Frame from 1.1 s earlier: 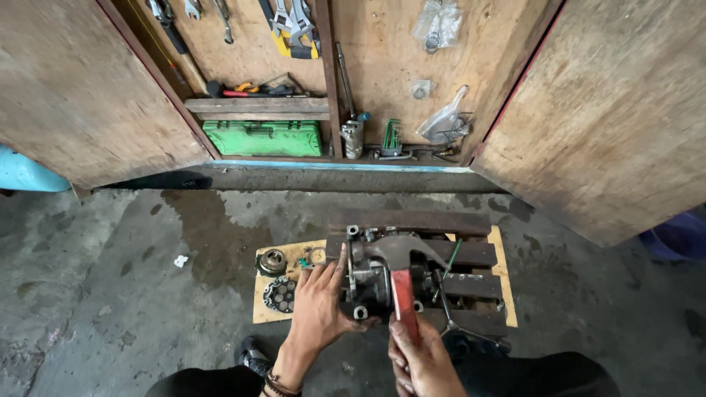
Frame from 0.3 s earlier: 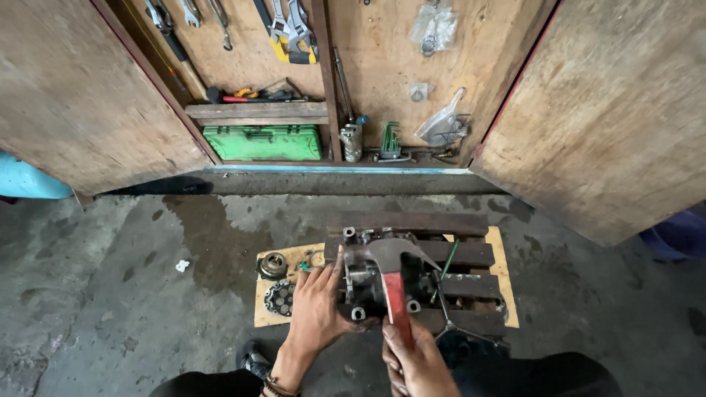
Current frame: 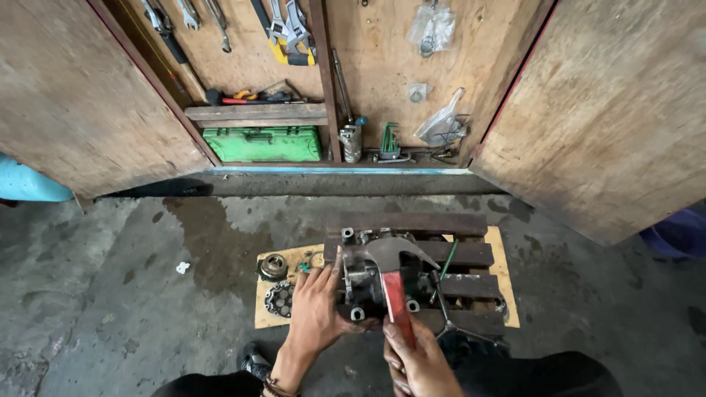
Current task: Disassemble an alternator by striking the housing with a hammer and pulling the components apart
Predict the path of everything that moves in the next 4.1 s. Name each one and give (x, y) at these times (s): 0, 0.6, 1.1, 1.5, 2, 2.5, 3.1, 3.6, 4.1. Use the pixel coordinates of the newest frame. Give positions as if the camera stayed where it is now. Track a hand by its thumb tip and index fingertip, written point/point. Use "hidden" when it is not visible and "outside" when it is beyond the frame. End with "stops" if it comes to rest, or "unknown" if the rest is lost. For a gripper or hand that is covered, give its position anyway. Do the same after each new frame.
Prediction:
claw hammer with red handle: (394, 294) (398, 286) (386, 287) (415, 278) (421, 274) (419, 275) (421, 273) stops
right hand: (390, 329)/(382, 323) (390, 308)/(385, 318) (381, 311)/(378, 320) (405, 292)/(401, 300) (416, 289)/(407, 294) (413, 292)/(405, 296) (413, 289)/(405, 292) stops

